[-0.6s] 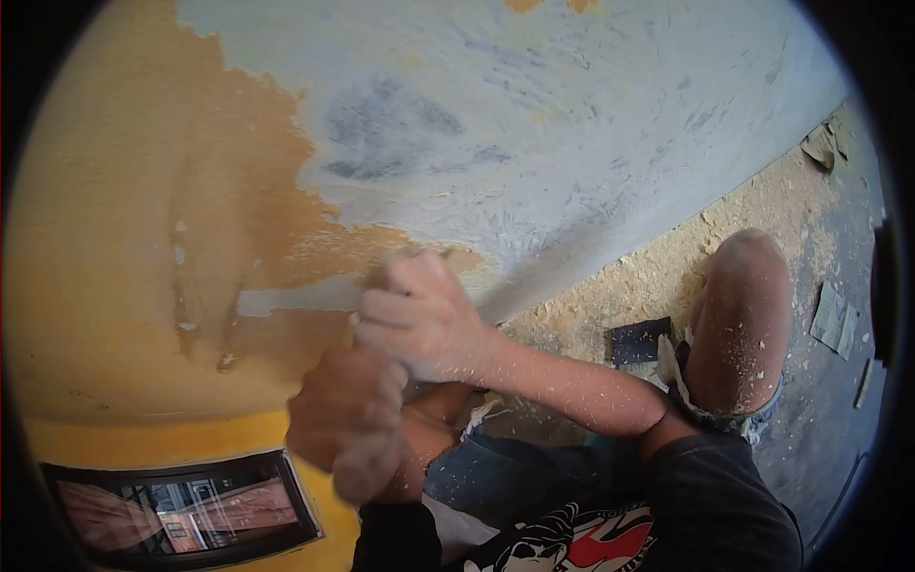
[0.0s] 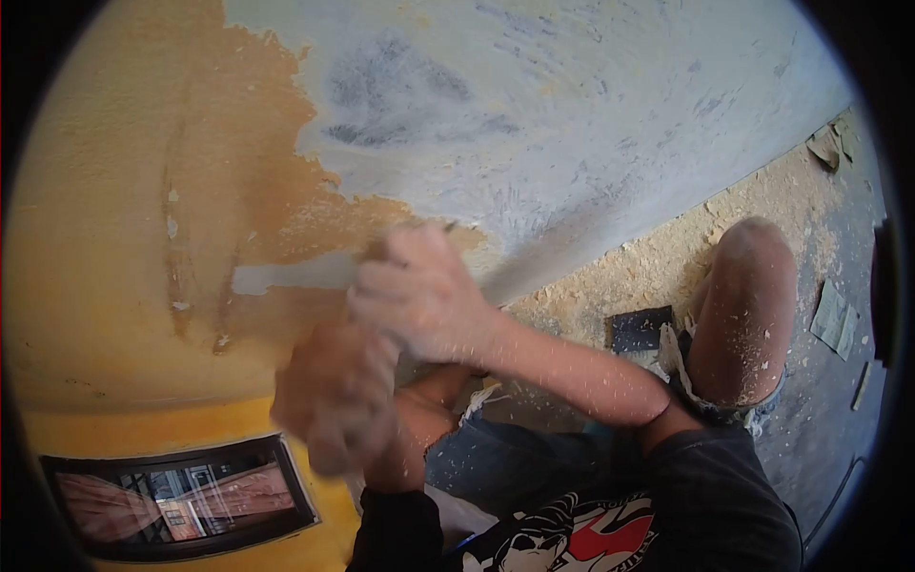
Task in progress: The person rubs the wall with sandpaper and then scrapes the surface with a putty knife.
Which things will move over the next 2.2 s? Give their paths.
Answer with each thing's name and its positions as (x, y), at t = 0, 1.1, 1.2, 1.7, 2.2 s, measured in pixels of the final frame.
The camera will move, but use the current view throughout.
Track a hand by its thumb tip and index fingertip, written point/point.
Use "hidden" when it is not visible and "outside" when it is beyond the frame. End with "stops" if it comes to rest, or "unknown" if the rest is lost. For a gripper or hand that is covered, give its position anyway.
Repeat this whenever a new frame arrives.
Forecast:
metal putty knife: (405, 272) (439, 264) (433, 269) (439, 273) (447, 271)
left hand: (322, 418)/(352, 420) (394, 374)/(402, 380) (397, 394)/(403, 390) (416, 393)/(431, 386) (444, 355)/(440, 363)
right hand: (383, 320)/(381, 306) (411, 302)/(414, 291) (405, 307)/(411, 297) (423, 302)/(432, 297) (437, 305)/(447, 296)

